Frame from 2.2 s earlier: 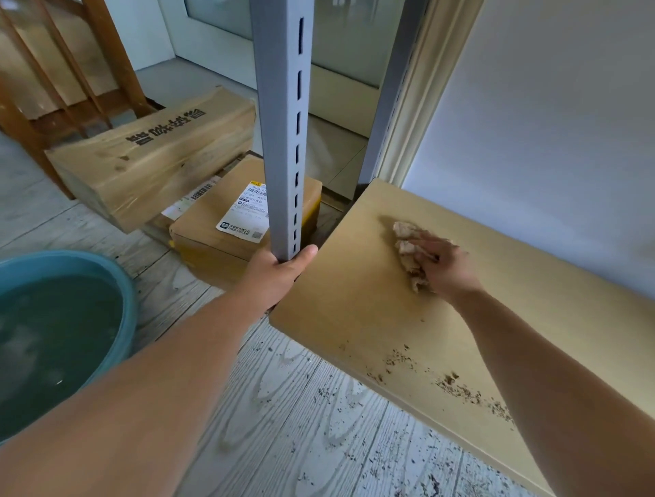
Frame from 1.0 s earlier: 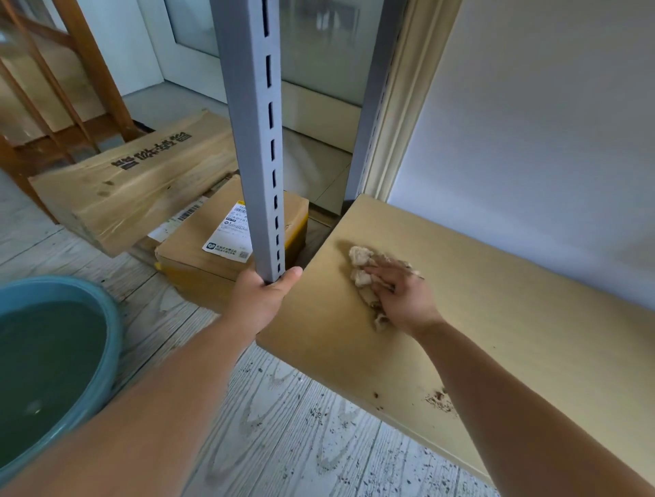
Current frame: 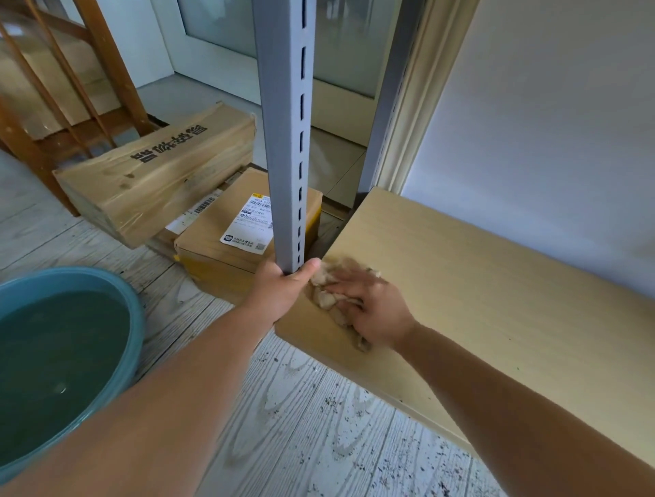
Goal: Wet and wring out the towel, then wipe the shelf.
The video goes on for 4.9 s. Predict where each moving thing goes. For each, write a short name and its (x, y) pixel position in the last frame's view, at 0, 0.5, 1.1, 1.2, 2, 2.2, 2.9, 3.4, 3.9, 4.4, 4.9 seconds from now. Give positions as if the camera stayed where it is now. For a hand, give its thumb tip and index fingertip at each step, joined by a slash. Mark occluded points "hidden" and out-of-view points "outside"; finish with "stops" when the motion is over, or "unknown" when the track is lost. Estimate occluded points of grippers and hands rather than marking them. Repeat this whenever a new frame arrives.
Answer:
beige towel: (336, 297) (394, 300) (457, 272) (434, 286) (383, 436) (500, 336) (478, 413) (578, 352) (572, 415) (601, 417) (524, 432)
left hand: (315, 255)/(302, 260) (311, 257)/(288, 267) (358, 295)/(353, 285) (374, 274)/(366, 254) (393, 305)/(381, 270) (440, 313)/(417, 282) (434, 314)/(420, 281) (490, 339)/(464, 304) (484, 340)/(457, 303) (475, 345)/(460, 307) (471, 342)/(461, 305)
right hand: (341, 298)/(321, 286) (402, 302)/(382, 291) (444, 286)/(438, 263) (428, 303)/(418, 279) (403, 437)/(378, 428) (510, 341)/(491, 323) (489, 424)/(466, 408) (582, 357)/(576, 339) (577, 437)/(558, 417) (606, 417)/(594, 393) (542, 464)/(513, 443)

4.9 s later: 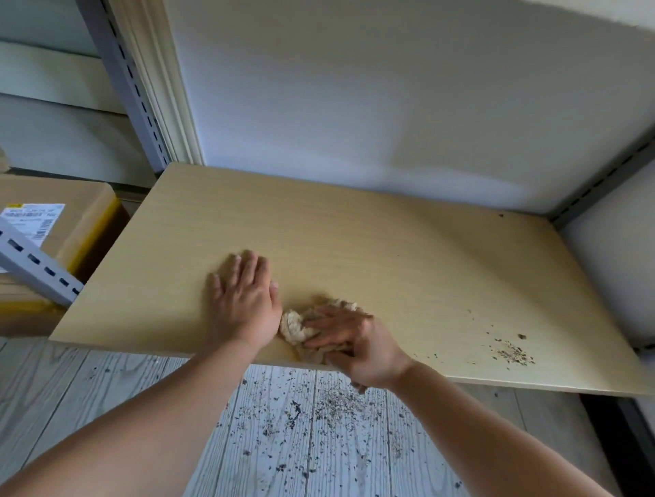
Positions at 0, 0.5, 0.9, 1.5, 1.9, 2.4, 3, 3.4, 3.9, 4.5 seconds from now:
beige towel: (312, 333) (416, 269) (427, 258) (395, 405) (533, 296) (494, 319) (523, 324) (441, 346) (566, 347) (497, 338)
left hand: (273, 278)/(263, 250) (316, 280)/(304, 255) (358, 295)/(342, 263) (353, 292)/(342, 264) (417, 293)/(400, 267) (416, 297)/(399, 266) (408, 297)/(402, 269) (405, 295)/(402, 269) (466, 304)/(448, 272) (465, 297)/(449, 277)
right hand: (327, 351)/(306, 345) (414, 265)/(401, 245) (428, 268)/(416, 249) (409, 407)/(387, 407) (531, 295)/(525, 280) (502, 330)/(486, 314) (527, 324)/(509, 302) (455, 373)/(429, 354) (568, 361)/(556, 341) (505, 364)/(483, 347)

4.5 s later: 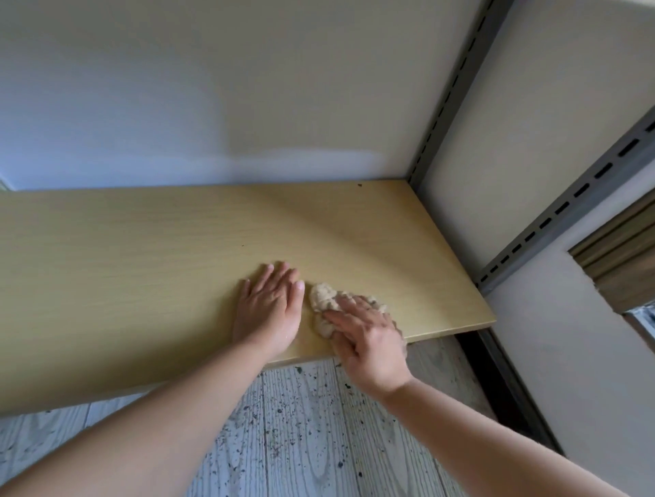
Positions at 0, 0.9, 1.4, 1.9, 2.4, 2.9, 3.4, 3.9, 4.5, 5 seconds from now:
beige towel: (334, 308) (424, 244) (293, 317) (405, 233) (313, 227) (391, 209) (326, 195) (278, 201) (286, 216) (150, 307)
left hand: (300, 275)/(295, 258) (303, 286)/(295, 283) (277, 250)/(271, 248) (278, 257)/(271, 241) (274, 261)/(264, 256) (272, 257)/(261, 243) (266, 260)/(258, 252) (266, 261)/(259, 252) (257, 253)/(240, 242) (123, 287)/(121, 281)
right hand: (339, 332)/(325, 321) (415, 241)/(419, 227) (278, 331)/(269, 310) (406, 233)/(405, 219) (307, 227)/(304, 216) (390, 209)/(389, 197) (319, 183)/(325, 182) (272, 202)/(270, 191) (281, 220)/(279, 201) (144, 339)/(119, 320)

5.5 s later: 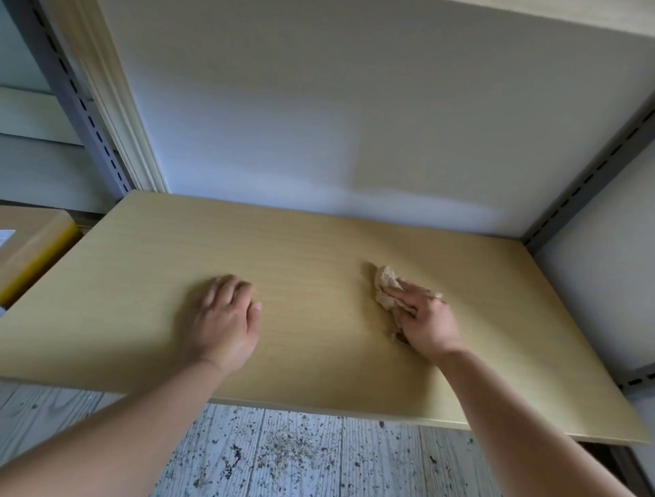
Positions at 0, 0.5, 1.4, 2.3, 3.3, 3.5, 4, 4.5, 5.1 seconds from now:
beige towel: (395, 298) (277, 439) (267, 229) (130, 388) (156, 384) (221, 322) (251, 232) (160, 243) (47, 333)
left hand: (254, 302)/(246, 303) (259, 301)/(250, 294) (221, 297)/(208, 293) (129, 276)/(125, 257) (121, 276)/(124, 269) (123, 277)/(125, 268) (123, 273)/(129, 260) (92, 261)/(98, 243) outside
right hand: (398, 309)/(384, 283) (291, 440)/(263, 436) (251, 230)/(252, 218) (130, 413)/(107, 396) (152, 397)/(130, 387) (232, 312)/(210, 299) (230, 228)/(240, 216) (140, 245)/(139, 232) (22, 355)/(6, 332)

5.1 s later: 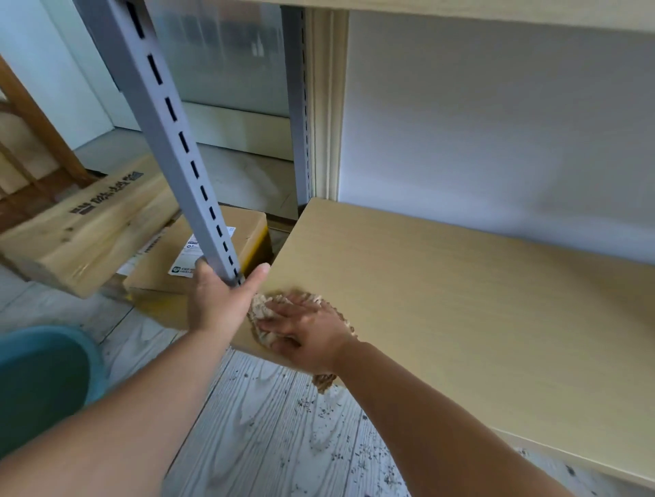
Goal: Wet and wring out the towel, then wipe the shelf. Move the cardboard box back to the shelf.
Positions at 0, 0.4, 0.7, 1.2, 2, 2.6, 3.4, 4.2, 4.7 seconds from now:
beige towel: (285, 324) (267, 385) (341, 330) (383, 358) outside outside outside outside outside
long cardboard box with black characters: (100, 225) (100, 225) (100, 225) (100, 225) (100, 225) (100, 225) (100, 225) (100, 225) (115, 202)
left hand: (259, 263)/(225, 266) (242, 256)/(232, 270) (235, 277)/(228, 283) (205, 287)/(222, 305) unknown
right hand: (272, 341)/(256, 318) (267, 397)/(240, 392) (331, 315)/(315, 297) (363, 281)/(373, 286) outside outside outside/(2, 308) (60, 217)/(98, 229) (55, 233)/(93, 240)

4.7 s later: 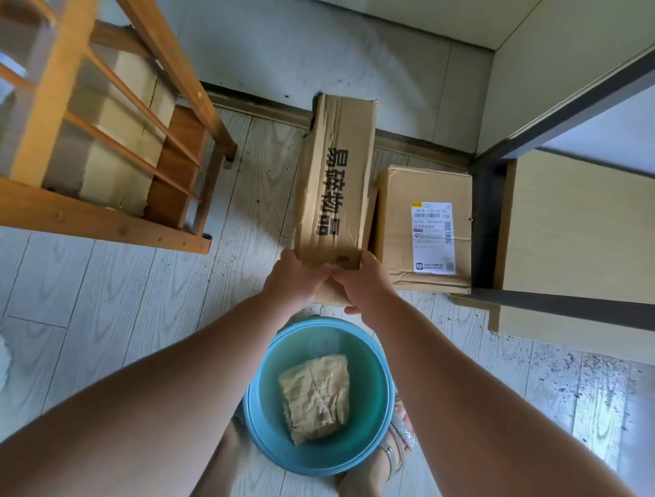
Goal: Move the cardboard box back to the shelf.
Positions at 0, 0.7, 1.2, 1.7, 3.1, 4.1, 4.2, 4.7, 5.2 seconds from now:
long cardboard box with black characters: (336, 195) (385, 223) outside outside (650, 285) outside outside outside (639, 268)
left hand: (334, 263)/(302, 255) (403, 408)/(331, 382) outside outside (631, 311)/(562, 279) outside/(621, 377) outside outside/(596, 408) (550, 312)/(535, 313)
right hand: (330, 263)/(345, 252) (407, 410)/(421, 349) outside outside (624, 320)/(620, 312) outside outside outside (584, 302)/(644, 274)

